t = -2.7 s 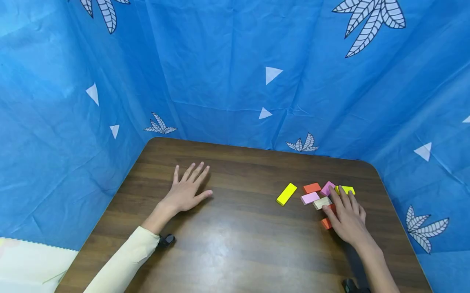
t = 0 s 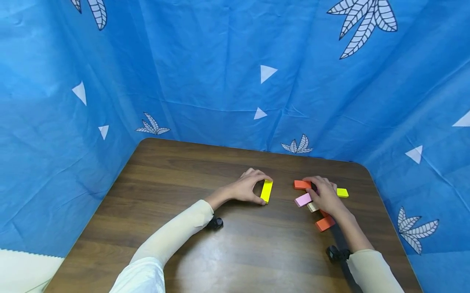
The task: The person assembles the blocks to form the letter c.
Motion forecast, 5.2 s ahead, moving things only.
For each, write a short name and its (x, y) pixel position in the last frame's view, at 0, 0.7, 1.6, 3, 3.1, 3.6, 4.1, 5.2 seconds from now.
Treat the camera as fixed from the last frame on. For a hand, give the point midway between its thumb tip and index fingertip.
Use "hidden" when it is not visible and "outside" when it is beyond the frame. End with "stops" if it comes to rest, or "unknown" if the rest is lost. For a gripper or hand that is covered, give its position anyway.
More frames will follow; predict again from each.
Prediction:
long yellow block: (267, 190) (240, 186) (217, 180) (211, 181) (211, 181) (211, 181) (211, 181) hidden
orange block: (303, 185) (291, 179) (265, 171) (240, 166) (239, 165) (230, 164) (223, 165) (220, 163)
left hand: (269, 194) (242, 188) (218, 182) (211, 181) stops
right hand: (306, 186) (294, 179) (268, 172) (242, 166) (240, 165) (232, 164) (225, 164) (221, 162)

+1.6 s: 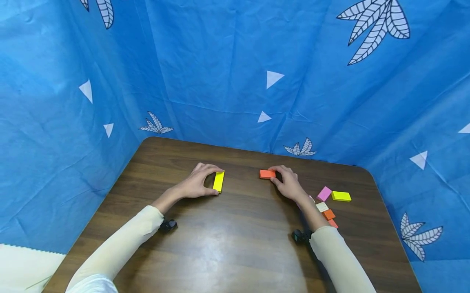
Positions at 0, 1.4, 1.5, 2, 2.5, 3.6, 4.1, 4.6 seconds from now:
orange block: (267, 174) (243, 168) (241, 168) (233, 166) (226, 166) stops
right hand: (270, 175) (245, 168) (243, 168) (234, 166) (227, 166) (224, 164) (230, 162) (267, 167)

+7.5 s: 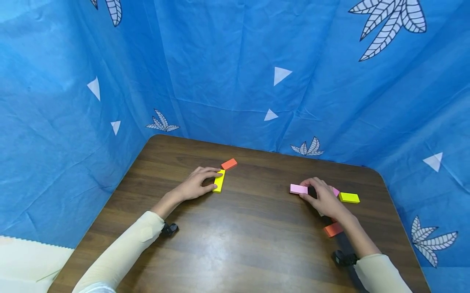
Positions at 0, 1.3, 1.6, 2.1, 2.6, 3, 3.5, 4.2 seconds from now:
light pink block: (298, 189) (284, 177) (283, 176) (277, 176) (271, 173) (267, 171) (261, 168) (254, 166)
right hand: (302, 192) (287, 180) (287, 178) (280, 178) (274, 175) (269, 173) (264, 170) (256, 168)

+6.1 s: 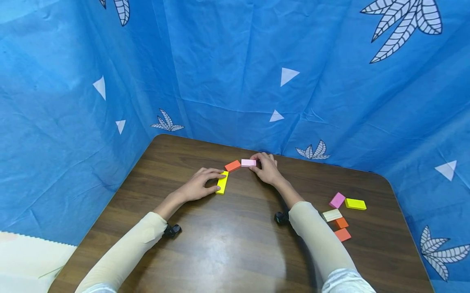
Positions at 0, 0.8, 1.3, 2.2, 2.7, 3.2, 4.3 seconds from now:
dark pink block: (338, 200) (338, 200) (338, 200) (338, 200) (336, 199) (334, 197) (324, 187)
right hand: (250, 164) (260, 165) (291, 176) (345, 198) (341, 199) (339, 199) (330, 191)

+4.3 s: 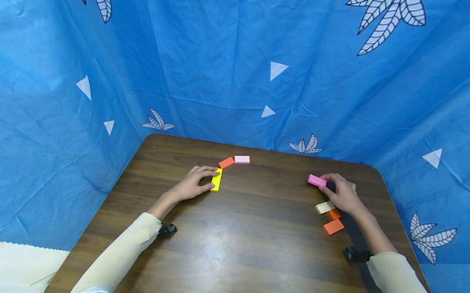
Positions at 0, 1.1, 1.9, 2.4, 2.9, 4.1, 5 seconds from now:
dark pink block: (316, 181) (300, 175) (290, 173) (284, 171) (277, 169) (268, 164) (261, 161)
right hand: (323, 184) (305, 177) (294, 174) (289, 172) (282, 170) (272, 165) (264, 163)

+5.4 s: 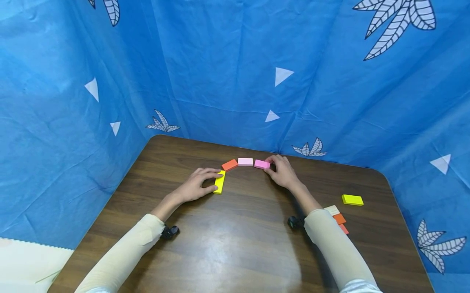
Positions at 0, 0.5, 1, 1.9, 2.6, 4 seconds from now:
right hand: (266, 166) (265, 166) (265, 166) (290, 175) (328, 204) (332, 216)

